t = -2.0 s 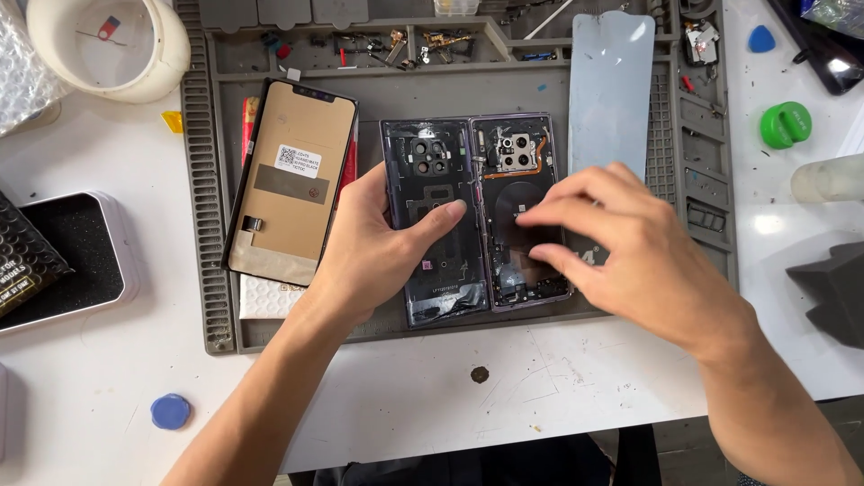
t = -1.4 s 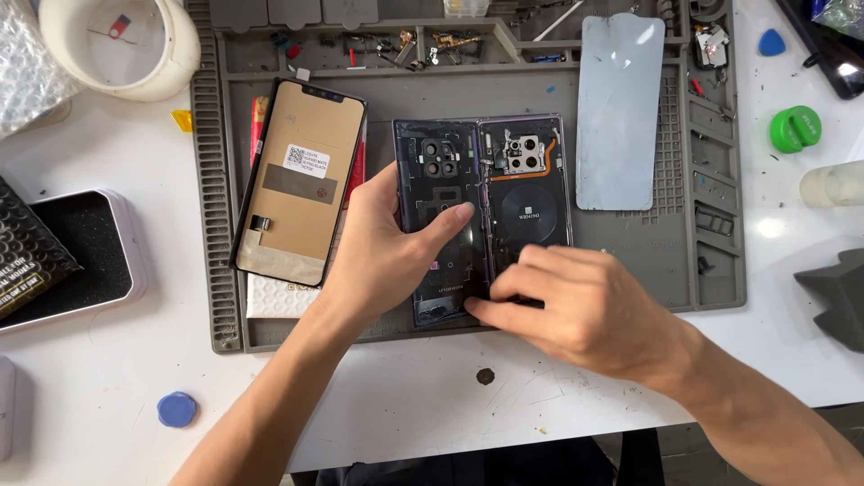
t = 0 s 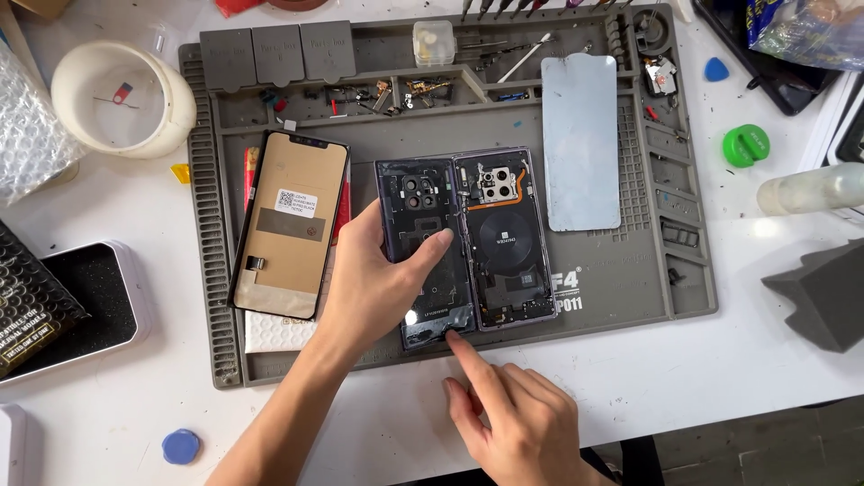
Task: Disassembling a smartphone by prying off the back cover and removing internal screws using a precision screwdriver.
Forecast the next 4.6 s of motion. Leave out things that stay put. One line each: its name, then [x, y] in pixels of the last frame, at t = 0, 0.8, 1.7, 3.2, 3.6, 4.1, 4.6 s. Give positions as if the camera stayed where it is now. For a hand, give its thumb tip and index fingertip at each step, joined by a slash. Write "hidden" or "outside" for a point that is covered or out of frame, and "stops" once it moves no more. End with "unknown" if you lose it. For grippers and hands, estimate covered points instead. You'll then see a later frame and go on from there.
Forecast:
left hand: [444, 231]/[433, 221] [448, 236]/[436, 220] [451, 248]/[440, 224] [445, 241]/[426, 203] [447, 241]/[422, 201] stops
right hand: [456, 371]/[456, 340] [547, 249]/[559, 190] [516, 227]/[538, 176] [490, 165]/[488, 172] [494, 149]/[490, 155] [500, 156]/[494, 160] [499, 156]/[493, 170]

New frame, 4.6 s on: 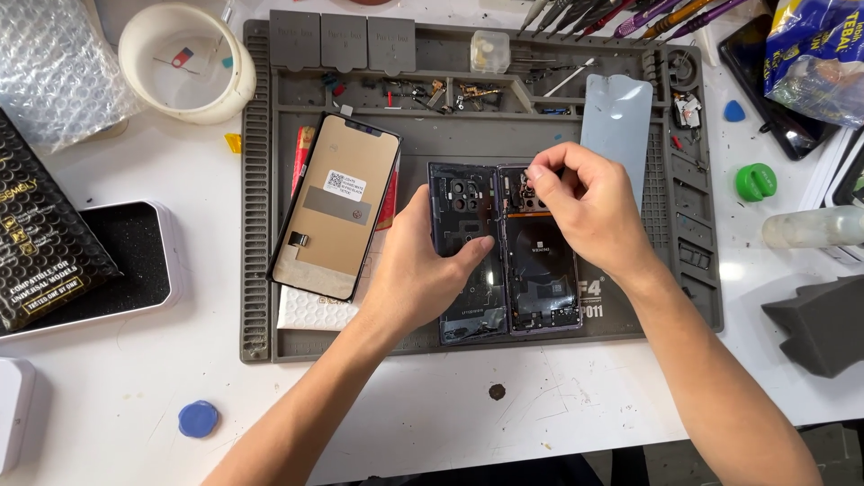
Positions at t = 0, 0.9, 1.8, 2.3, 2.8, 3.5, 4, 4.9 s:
phone back cover: [468, 251] [463, 250] [468, 252] [447, 241] [472, 251] [501, 277] [492, 282] [493, 294]
left hand: [483, 242]/[458, 198] [480, 242]/[455, 205] [479, 244]/[468, 197] [467, 224]/[452, 190] [505, 248]/[491, 220] [524, 289]/[541, 202] [522, 280]/[527, 225] [523, 277]/[545, 236]
right hand: [539, 166]/[530, 180] [489, 157]/[502, 173] [549, 132]/[538, 152] [551, 143]/[543, 161] [592, 152]/[583, 168] [572, 211]/[563, 219] [565, 210]/[558, 221] [550, 202]/[546, 215]

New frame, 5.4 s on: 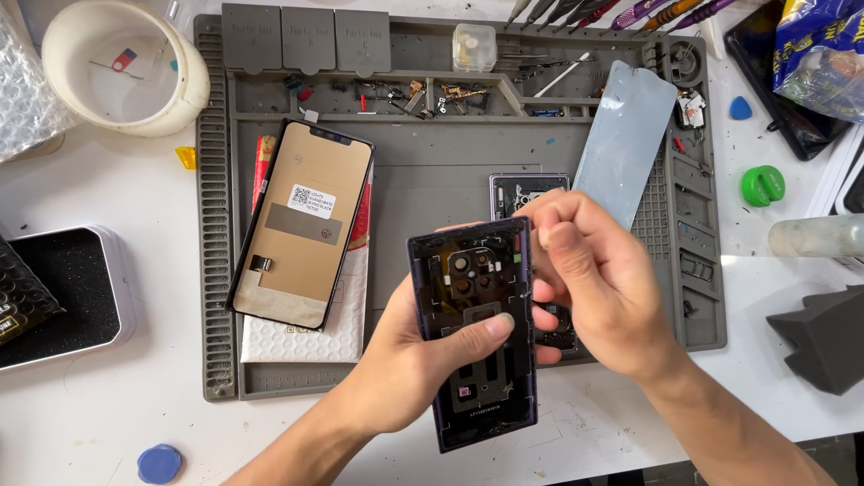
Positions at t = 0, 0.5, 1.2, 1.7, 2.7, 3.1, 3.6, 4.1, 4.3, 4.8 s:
phone back cover: [477, 333] [476, 327] [473, 333] [481, 316] [474, 323] [471, 327] [465, 317] [475, 369] [465, 370] [456, 369]
left hand: [508, 321]/[527, 248] [507, 317]/[502, 243] [505, 320]/[514, 263] [508, 318]/[516, 261] [499, 312]/[503, 249] [501, 313]/[493, 251] [487, 307]/[481, 245] [509, 355]/[546, 301] [502, 338]/[539, 290] [495, 326]/[526, 286]
right hand: [549, 229]/[539, 248] [505, 243]/[522, 244] [525, 258]/[550, 244] [527, 256]/[533, 230] [516, 249]/[516, 222] [531, 242]/[528, 242] [504, 247]/[501, 242] [559, 254]/[550, 264] [581, 237]/[551, 282] [571, 248]/[541, 275]

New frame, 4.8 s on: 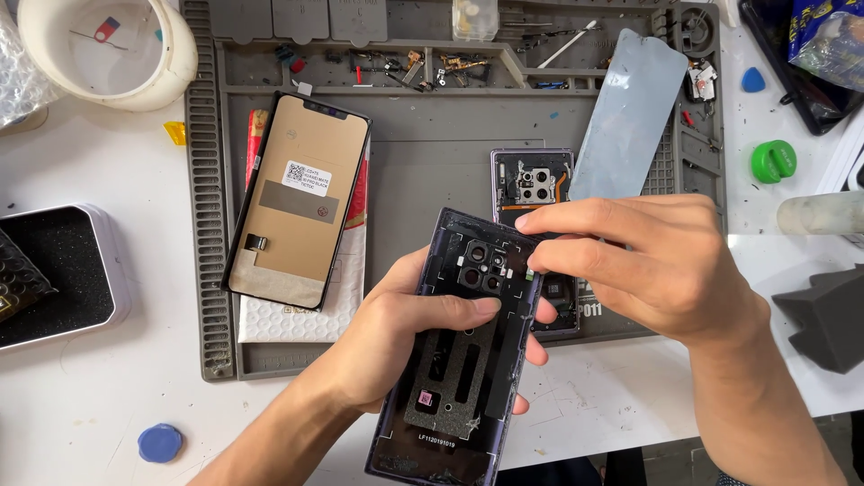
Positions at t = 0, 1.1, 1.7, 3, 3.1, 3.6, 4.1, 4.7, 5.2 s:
phone back cover: [456, 351] [448, 334] [463, 346] [478, 308] [480, 302] [480, 286] [474, 298] [469, 299] [465, 297]
left hand: [496, 307]/[527, 266] [483, 295]/[508, 254] [501, 315]/[526, 270] [501, 300]/[522, 256] [496, 292]/[518, 245] [492, 293]/[514, 243] [494, 291]/[506, 236] stops
right hand: [574, 227]/[543, 255] [579, 224]/[524, 243] [559, 240]/[563, 256] [551, 249]/[537, 239] [551, 251]/[528, 237] [536, 242]/[534, 234] [527, 242]/[528, 229] [527, 248]/[517, 221] [517, 249]/[522, 231]

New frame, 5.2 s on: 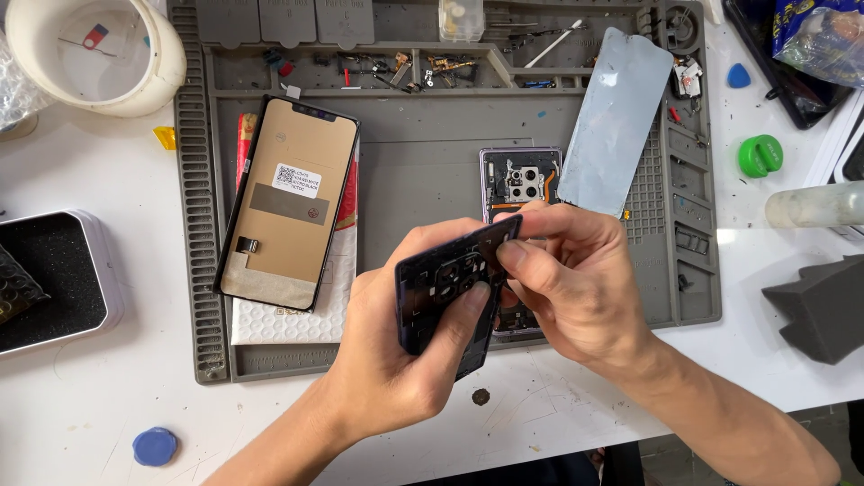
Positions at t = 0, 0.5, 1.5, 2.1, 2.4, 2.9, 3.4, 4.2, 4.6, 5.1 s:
phone back cover: [454, 294] [439, 299] [459, 261] [496, 281] [491, 289] [486, 284] stops
left hand: [476, 288]/[494, 235] [459, 274]/[460, 222] [444, 341]/[446, 174] [465, 253]/[460, 211] [433, 227]/[433, 250] [430, 217]/[439, 238] [430, 218]/[439, 241] [431, 218]/[433, 236] [426, 216]/[444, 224] [426, 219]/[448, 228]
right hand: [505, 247]/[510, 228] [491, 254]/[533, 198] [517, 365]/[475, 193] [495, 266]/[469, 234] [482, 282]/[457, 258] [476, 263]/[452, 234] [478, 260]/[458, 242] [475, 258]/[447, 221] [471, 255]/[450, 225] [470, 256]/[452, 230]

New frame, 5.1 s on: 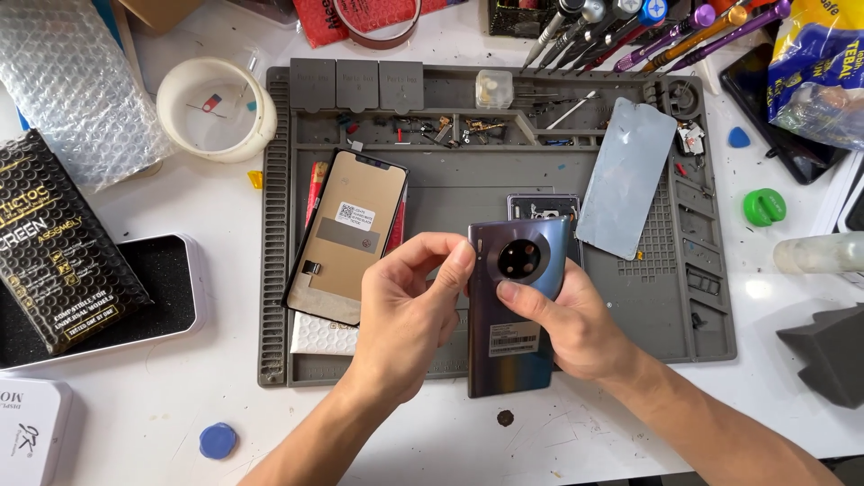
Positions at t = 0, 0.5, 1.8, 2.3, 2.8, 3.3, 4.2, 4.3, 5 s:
phone back cover: [514, 305] [510, 307] [474, 288] [701, 208] [653, 231] [580, 216] [557, 240] stops
opened phone body with exposed internals: [547, 273] [547, 273] [547, 273] [547, 273] [542, 280] [460, 263] [492, 261] [491, 259] [483, 271]
left hand: [466, 249]/[483, 257] [462, 248]/[473, 268] [419, 224]/[410, 226] [562, 289]/[488, 215] [575, 296]/[500, 205] [500, 287]/[420, 188] [474, 228]/[463, 179] [451, 201]/[511, 203] [444, 210]/[531, 230]
right hand: [500, 283]/[485, 260] [496, 286]/[477, 264] [489, 319]/[430, 329] [658, 245]/[743, 217] [615, 253]/[729, 185] [558, 255]/[635, 181] [537, 284]/[492, 254] [535, 273]/[496, 268] [565, 270]/[559, 276]

